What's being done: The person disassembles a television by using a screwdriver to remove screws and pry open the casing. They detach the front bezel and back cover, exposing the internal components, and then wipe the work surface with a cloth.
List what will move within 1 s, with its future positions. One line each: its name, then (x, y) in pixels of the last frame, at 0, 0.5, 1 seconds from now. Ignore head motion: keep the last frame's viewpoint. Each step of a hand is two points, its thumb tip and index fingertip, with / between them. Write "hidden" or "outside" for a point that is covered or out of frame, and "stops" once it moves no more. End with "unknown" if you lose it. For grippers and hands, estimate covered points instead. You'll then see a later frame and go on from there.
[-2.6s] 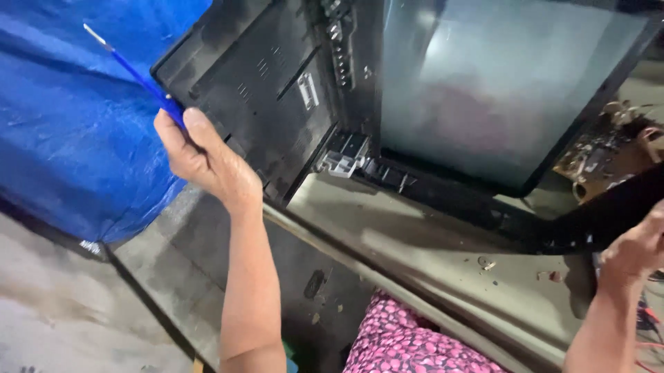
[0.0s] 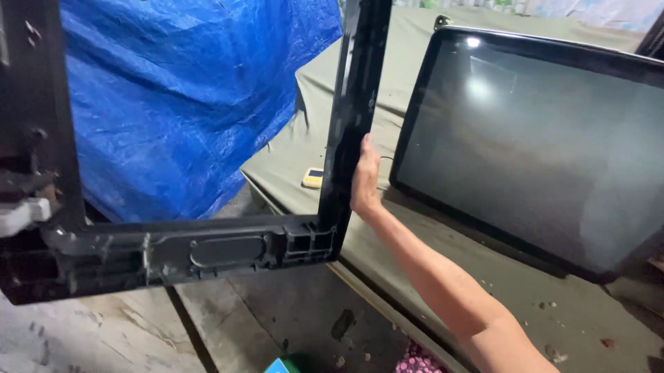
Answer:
black plastic TV front bezel with base tray: (197, 155) (224, 100) (262, 78)
right hand: (370, 140)/(366, 131) (386, 53)/(388, 41) (390, 64)/(377, 75)

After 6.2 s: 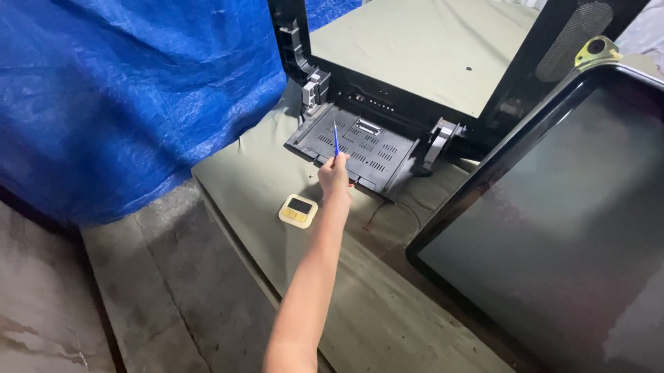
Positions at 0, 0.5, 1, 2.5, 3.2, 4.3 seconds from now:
black plastic TV front bezel with base tray: (389, 98) (386, 99) (379, 118) stops
blue screwdriver: (336, 145) (362, 156) (401, 205) outside outside outside
left hand: (348, 152)/(352, 156) (365, 169)/(371, 174) (412, 240)/(432, 229) outside outside outside

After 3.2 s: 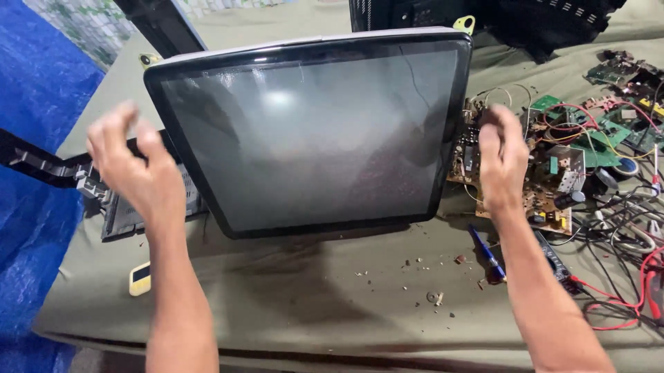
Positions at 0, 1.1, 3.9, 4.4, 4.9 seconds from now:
left hand: (140, 126)/(136, 107) (200, 17)/outside unknown
right hand: (489, 127)/(494, 102) (471, 3)/(422, 20) outside unknown

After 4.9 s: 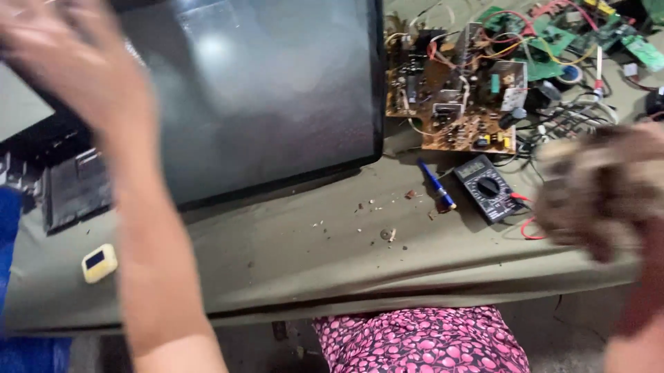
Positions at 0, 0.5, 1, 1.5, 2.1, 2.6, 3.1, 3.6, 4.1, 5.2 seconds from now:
blue screwdriver: (437, 184) (437, 184) (437, 184) (437, 184) (437, 184) (437, 184) (437, 184) (406, 187) (485, 176) (485, 188)
brown wiping cloth: (591, 195) (379, 235) (256, 274) (311, 243) (407, 208) (377, 179) (399, 209) (369, 204) (416, 214) (215, 294)
left hand: (69, 8)/outside (372, 227)/(367, 199) (241, 264)/(219, 245) (296, 236)/(277, 208) (394, 202)/(395, 171) (372, 197)/(380, 167) (394, 212)/(398, 208) (350, 219)/(369, 195) (401, 215)/(412, 212) (227, 293)/(215, 290)
right hand: outside/(633, 137) (393, 224)/(376, 193) (389, 243)/(381, 227) (389, 243)/(388, 225) (449, 207)/(449, 196) (493, 208)/(496, 202) (509, 210)/(508, 207) (403, 208)/(416, 199) (485, 195)/(492, 192) (486, 209)/(491, 202)

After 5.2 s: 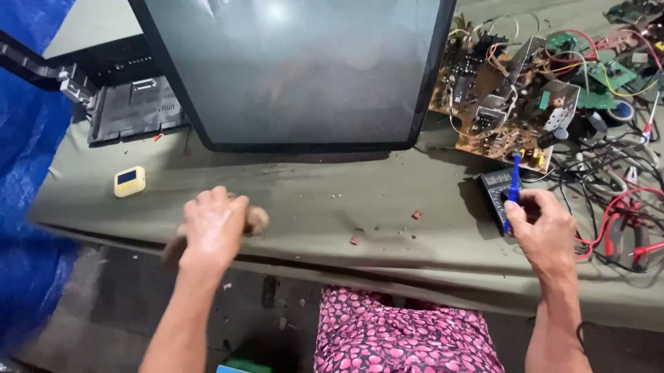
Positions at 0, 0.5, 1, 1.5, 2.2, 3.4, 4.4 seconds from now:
blue screwdriver: (514, 189) (487, 190) (451, 191) (454, 191) (451, 197) (443, 199) (486, 220)
brown wiping cloth: (233, 225) (392, 241) (329, 217) (290, 221) (296, 187) (198, 188) (195, 221)
left hand: (247, 222)/(237, 217) (398, 237)/(403, 229) (340, 227)/(329, 213) (292, 226)/(294, 210) (286, 192)/(298, 174) (194, 195)/(190, 181) (187, 238)/(177, 199)
right hand: (511, 205)/(517, 200) (489, 207)/(492, 204) (454, 208)/(460, 200) (459, 210)/(464, 205) (461, 212)/(464, 206) (450, 215)/(452, 212) (494, 230)/(486, 225)

